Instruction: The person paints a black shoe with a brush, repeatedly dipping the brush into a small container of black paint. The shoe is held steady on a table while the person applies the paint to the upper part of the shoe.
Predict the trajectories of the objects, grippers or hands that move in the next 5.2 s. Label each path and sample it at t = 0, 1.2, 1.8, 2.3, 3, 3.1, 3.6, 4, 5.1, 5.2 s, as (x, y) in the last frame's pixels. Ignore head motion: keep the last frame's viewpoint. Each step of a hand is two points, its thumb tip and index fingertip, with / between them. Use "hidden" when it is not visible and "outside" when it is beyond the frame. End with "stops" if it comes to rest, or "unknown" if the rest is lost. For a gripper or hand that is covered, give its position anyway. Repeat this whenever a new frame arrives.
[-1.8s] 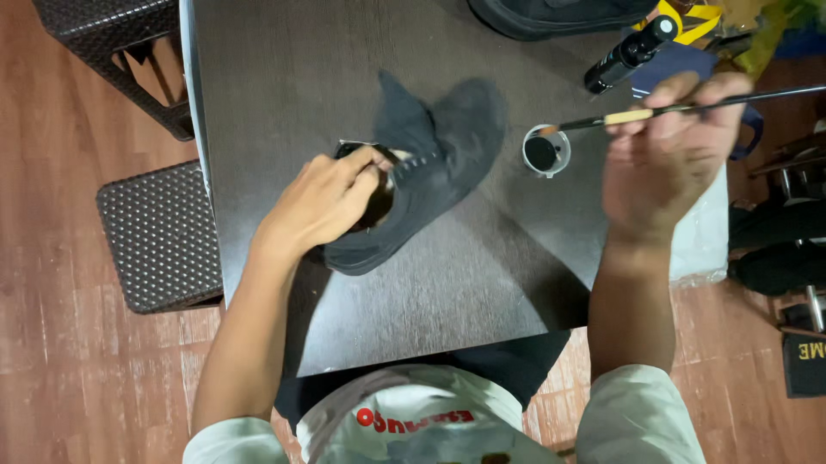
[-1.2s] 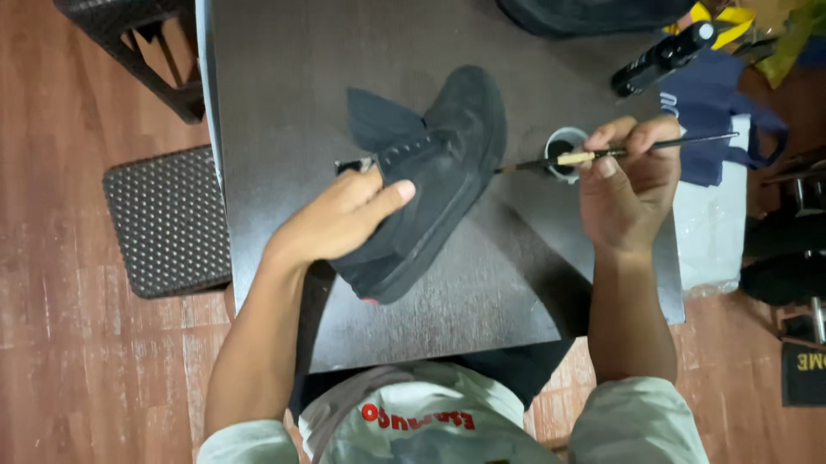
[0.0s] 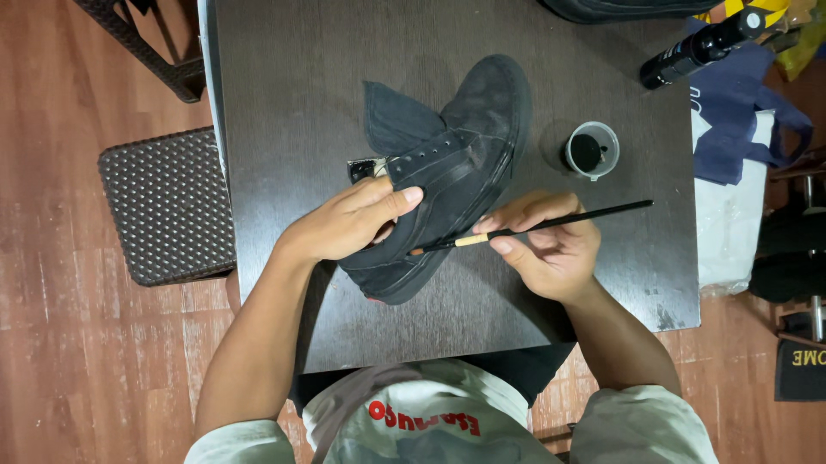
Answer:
long black paintbrush: (530, 227) (546, 206) (546, 206) (545, 203) (552, 206) (541, 220) (539, 217) (547, 202) (549, 209) (539, 214)
right hand: (494, 239)/(519, 229) (510, 219)/(535, 208) (511, 217)/(536, 206) (513, 214)/(539, 203) (519, 217)/(544, 206) (506, 234)/(531, 221) (504, 227)/(528, 216) (513, 214)/(537, 205) (510, 221)/(536, 210) (501, 223)/(526, 214)

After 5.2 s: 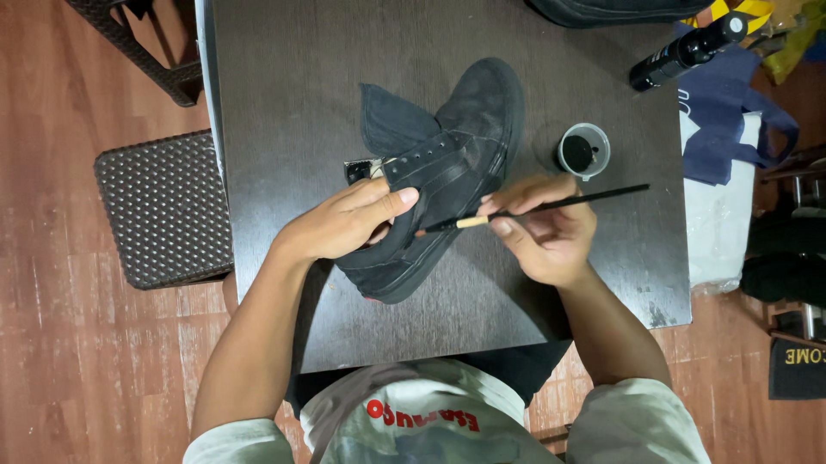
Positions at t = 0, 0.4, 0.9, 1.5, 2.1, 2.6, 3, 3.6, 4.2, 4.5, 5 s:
long black paintbrush: (532, 210) (536, 210) (523, 216) (545, 181) (553, 177) (550, 184) (551, 176) (541, 176) (553, 168) (556, 168) (548, 168)
left hand: (411, 192)/(437, 194) (402, 196)/(427, 189) (400, 194)/(425, 186) (410, 191)/(438, 188) (407, 187)/(414, 223) (409, 187)/(384, 231) (417, 184)/(389, 235) (412, 184)/(395, 234) (411, 186)/(378, 237) (409, 187)/(380, 231) (422, 184)/(388, 238)
right hand: (495, 220)/(519, 211) (495, 222)/(518, 211) (487, 230)/(506, 219) (506, 194)/(528, 185) (516, 185)/(539, 177) (512, 194)/(534, 183) (516, 185)/(538, 176) (503, 186)/(527, 174) (517, 176)/(539, 166) (519, 177)/(539, 165) (509, 179)/(532, 167)

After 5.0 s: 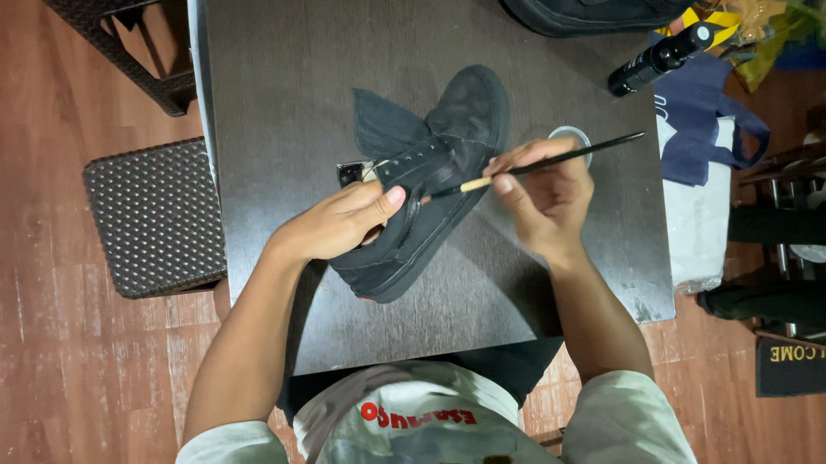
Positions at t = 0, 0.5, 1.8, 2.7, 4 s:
long black paintbrush: (532, 166) (498, 224) (516, 204) (523, 184) (546, 160)
left hand: (413, 183)/(380, 237) (400, 187)/(375, 233) (397, 187)/(378, 236) (403, 187)/(374, 233) (397, 190)/(379, 230)
right hand: (496, 177)/(517, 166) (457, 238)/(480, 226) (470, 215)/(496, 204) (479, 196)/(501, 184) (510, 165)/(530, 156)

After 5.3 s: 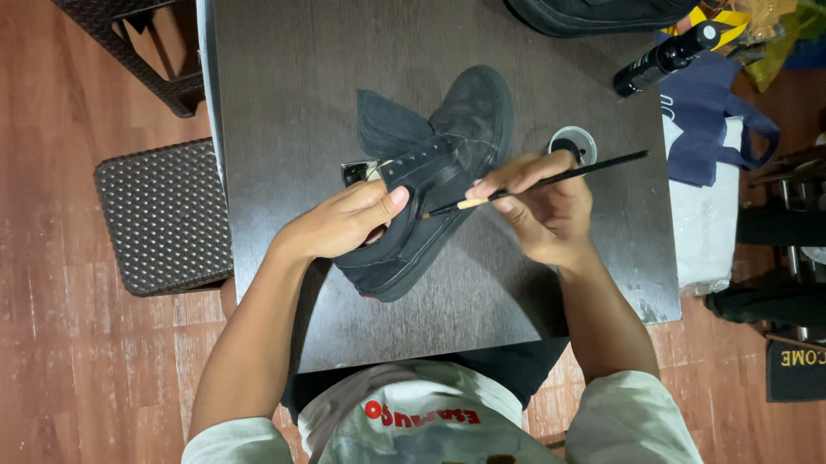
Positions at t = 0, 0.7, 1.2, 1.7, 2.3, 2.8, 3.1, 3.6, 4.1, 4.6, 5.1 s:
long black paintbrush: (534, 184) (532, 182) (514, 197) (524, 182) (536, 177) (541, 190) (544, 179) (667, 126) (642, 123) (655, 122) (644, 122)
left hand: (403, 187)/(387, 226) (404, 185)/(380, 229) (406, 185)/(381, 232) (403, 188)/(382, 228) (410, 183)/(385, 231) (397, 189)/(381, 228) (395, 191)/(378, 230) (395, 189)/(359, 219) (396, 189)/(360, 220) (397, 190)/(360, 221) (389, 185)/(373, 227)
right hand: (496, 198)/(516, 192) (495, 194)/(511, 185) (474, 213)/(493, 198) (482, 195)/(506, 182) (499, 188)/(519, 180) (499, 203)/(522, 194) (505, 181)/(523, 178) (631, 130)/(645, 129) (608, 131)/(623, 128) (618, 127)/(633, 123) (611, 129)/(621, 123)

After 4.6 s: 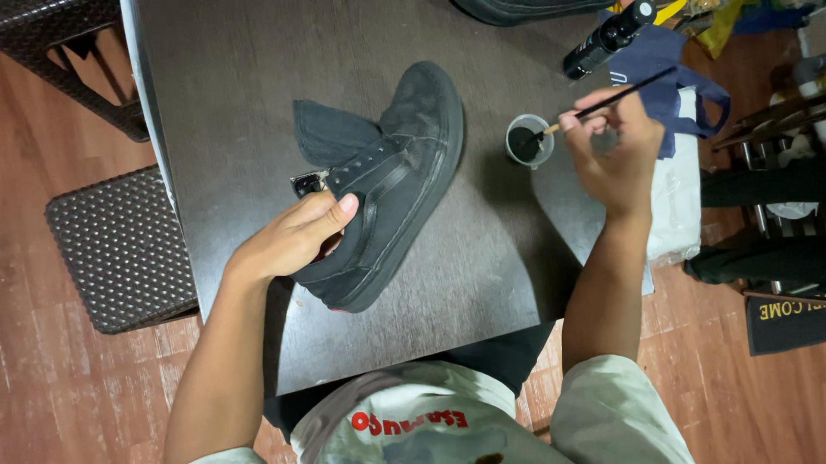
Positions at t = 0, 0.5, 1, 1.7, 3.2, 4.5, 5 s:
long black paintbrush: (600, 104) (590, 106) (589, 104) (604, 100) (482, 271) (480, 257) (493, 225)
left hand: (353, 199)/(320, 234) (344, 195)/(334, 238) (345, 194)/(330, 239) (346, 196)/(334, 238) (367, 202)/(369, 237) (363, 207)/(383, 226) (365, 208)/(370, 245)
right hand: (566, 113)/(579, 108) (560, 115)/(568, 108) (563, 116)/(570, 110) (571, 110)/(581, 102) (436, 278)/(453, 276) (439, 264)/(456, 257) (452, 234)/(471, 227)

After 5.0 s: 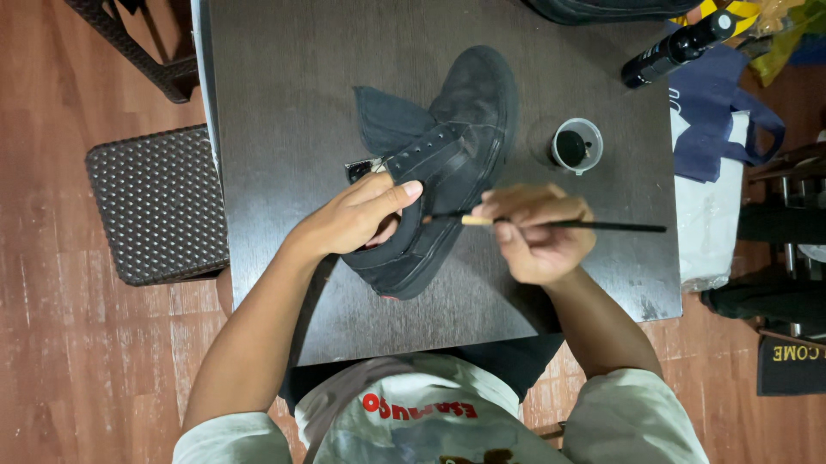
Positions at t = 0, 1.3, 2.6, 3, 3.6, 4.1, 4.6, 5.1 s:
long black paintbrush: (545, 223) (556, 167) (534, 175) (531, 172) (539, 159) (539, 171) (534, 170) (550, 155)
left hand: (410, 191)/(408, 230) (407, 189)/(403, 221) (406, 199)/(389, 234) (405, 199)/(389, 237) (401, 195)/(390, 225) stops
right hand: (501, 227)/(521, 222) (514, 171)/(535, 167) (485, 198)/(512, 178) (480, 196)/(505, 176) (488, 180)/(513, 165) (481, 198)/(509, 176) (477, 191)/(501, 175) (493, 170)/(520, 160)

